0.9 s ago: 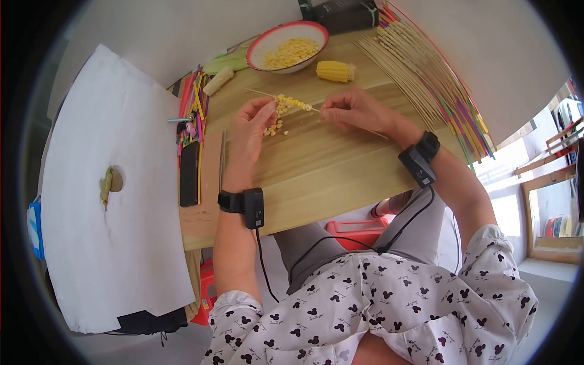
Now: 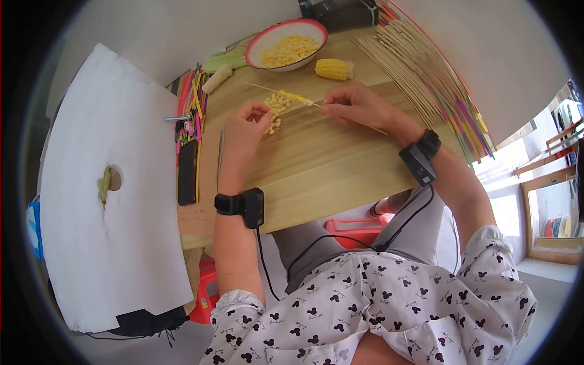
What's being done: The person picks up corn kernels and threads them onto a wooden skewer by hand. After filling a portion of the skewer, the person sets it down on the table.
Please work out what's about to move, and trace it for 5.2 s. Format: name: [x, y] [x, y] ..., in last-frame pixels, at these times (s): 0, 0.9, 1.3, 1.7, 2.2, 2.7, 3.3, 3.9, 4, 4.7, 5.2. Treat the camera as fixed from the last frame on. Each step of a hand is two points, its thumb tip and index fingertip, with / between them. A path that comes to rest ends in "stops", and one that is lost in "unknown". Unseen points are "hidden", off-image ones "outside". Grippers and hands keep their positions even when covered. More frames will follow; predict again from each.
wooden skewer with corn kernels: [316, 105] [310, 116] [310, 116] [311, 116] [313, 116] [313, 116] [312, 114] stops
single yellow corn kernel: hidden [235, 99] [234, 99] [234, 97] [236, 98] [237, 96] [236, 98] [244, 98] [247, 98] [275, 101] [277, 100]
left hand: [269, 115]/[268, 114] [229, 103]/[236, 97] [229, 103]/[233, 97] [229, 103]/[232, 97] [230, 104]/[232, 97] [233, 104]/[233, 96] [230, 102]/[238, 96] [238, 101]/[246, 97] [241, 101]/[249, 98] [266, 105]/[271, 101] [271, 104]/[276, 100]

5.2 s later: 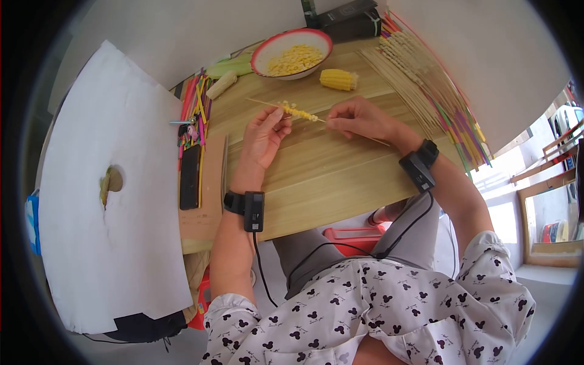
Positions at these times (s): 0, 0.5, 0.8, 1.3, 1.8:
wooden skewer with corn kernels: [319, 120] [314, 116] [306, 113] [305, 109] hidden
left hand: [277, 112]/[281, 107] [276, 108]/[280, 107] [269, 105]/[272, 107] [265, 106]/[266, 107] [264, 108]/[265, 108]
right hand: [329, 125]/[332, 131] [332, 113]/[333, 119] [340, 104]/[340, 110] [325, 77]/[320, 88] [356, 41]/[344, 65]

